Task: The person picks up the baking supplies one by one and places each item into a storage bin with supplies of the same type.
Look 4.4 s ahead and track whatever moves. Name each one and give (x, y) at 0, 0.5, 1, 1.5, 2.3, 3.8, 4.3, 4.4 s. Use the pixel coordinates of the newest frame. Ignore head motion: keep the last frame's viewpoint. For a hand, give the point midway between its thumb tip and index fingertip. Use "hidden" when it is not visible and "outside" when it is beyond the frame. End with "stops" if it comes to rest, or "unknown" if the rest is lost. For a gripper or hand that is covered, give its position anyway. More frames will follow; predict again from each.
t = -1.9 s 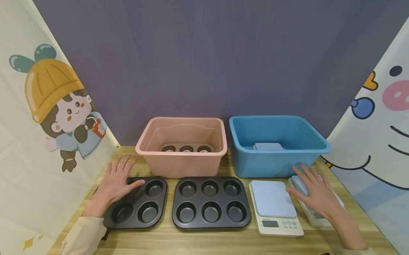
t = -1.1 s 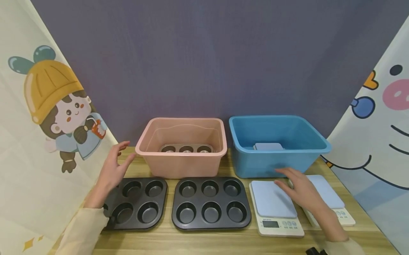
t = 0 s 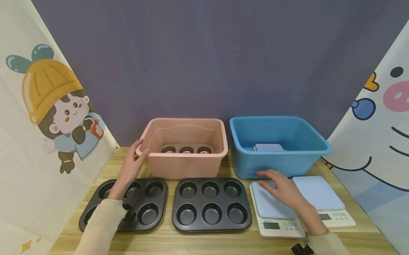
right hand: (261, 180) (252, 179) (246, 181) (242, 182) (237, 184) (239, 179) (236, 179) (235, 179)

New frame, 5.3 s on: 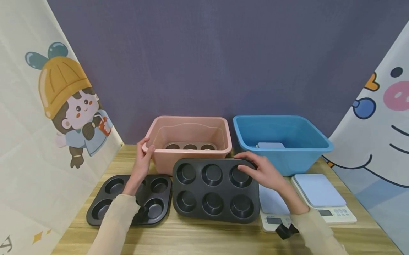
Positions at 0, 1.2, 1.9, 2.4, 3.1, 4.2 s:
black six-cup muffin pan: (214, 189) (211, 143) (201, 126) (194, 118) (192, 119) (190, 140)
right hand: (239, 163) (243, 119) (231, 101) (222, 95) (215, 97) (205, 120)

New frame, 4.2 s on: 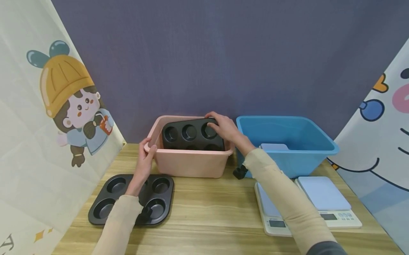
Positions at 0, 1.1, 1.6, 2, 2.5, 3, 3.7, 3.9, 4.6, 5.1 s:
right hand: (207, 121) (215, 130) (216, 131) (216, 130) (215, 134) (211, 140) (198, 157) (195, 161) (184, 176) (179, 183)

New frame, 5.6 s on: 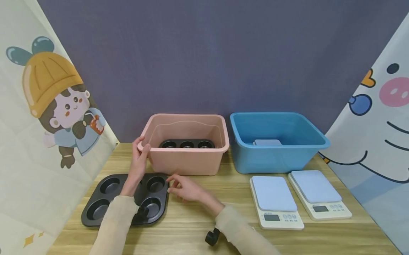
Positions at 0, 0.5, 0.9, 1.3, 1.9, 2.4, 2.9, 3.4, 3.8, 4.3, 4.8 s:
black six-cup muffin pan: (130, 198) (130, 198) (129, 200) (136, 199) (150, 199) (162, 197) (174, 195) (183, 194) (188, 193) (193, 196) (194, 201)
right hand: (167, 188) (161, 193) (159, 196) (165, 197) (180, 197) (192, 196) (204, 193) (213, 190) (218, 183) (221, 178) (216, 174)

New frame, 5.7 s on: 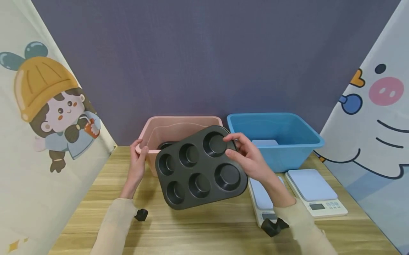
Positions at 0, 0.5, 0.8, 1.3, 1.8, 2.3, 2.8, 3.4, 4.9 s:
black six-cup muffin pan: (194, 169) (193, 157) (196, 146) (200, 131) (195, 122) (188, 121) (185, 125) (181, 132) (189, 145)
right hand: (228, 147) (231, 132) (234, 124) (236, 112) (230, 104) (217, 106) (208, 111) (199, 118) (207, 132)

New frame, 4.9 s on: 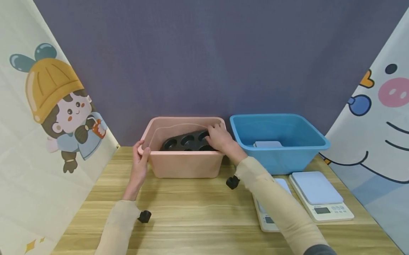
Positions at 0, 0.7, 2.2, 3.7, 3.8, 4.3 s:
right hand: (207, 133) (213, 130) (246, 131) (293, 136) (296, 137) (307, 139)

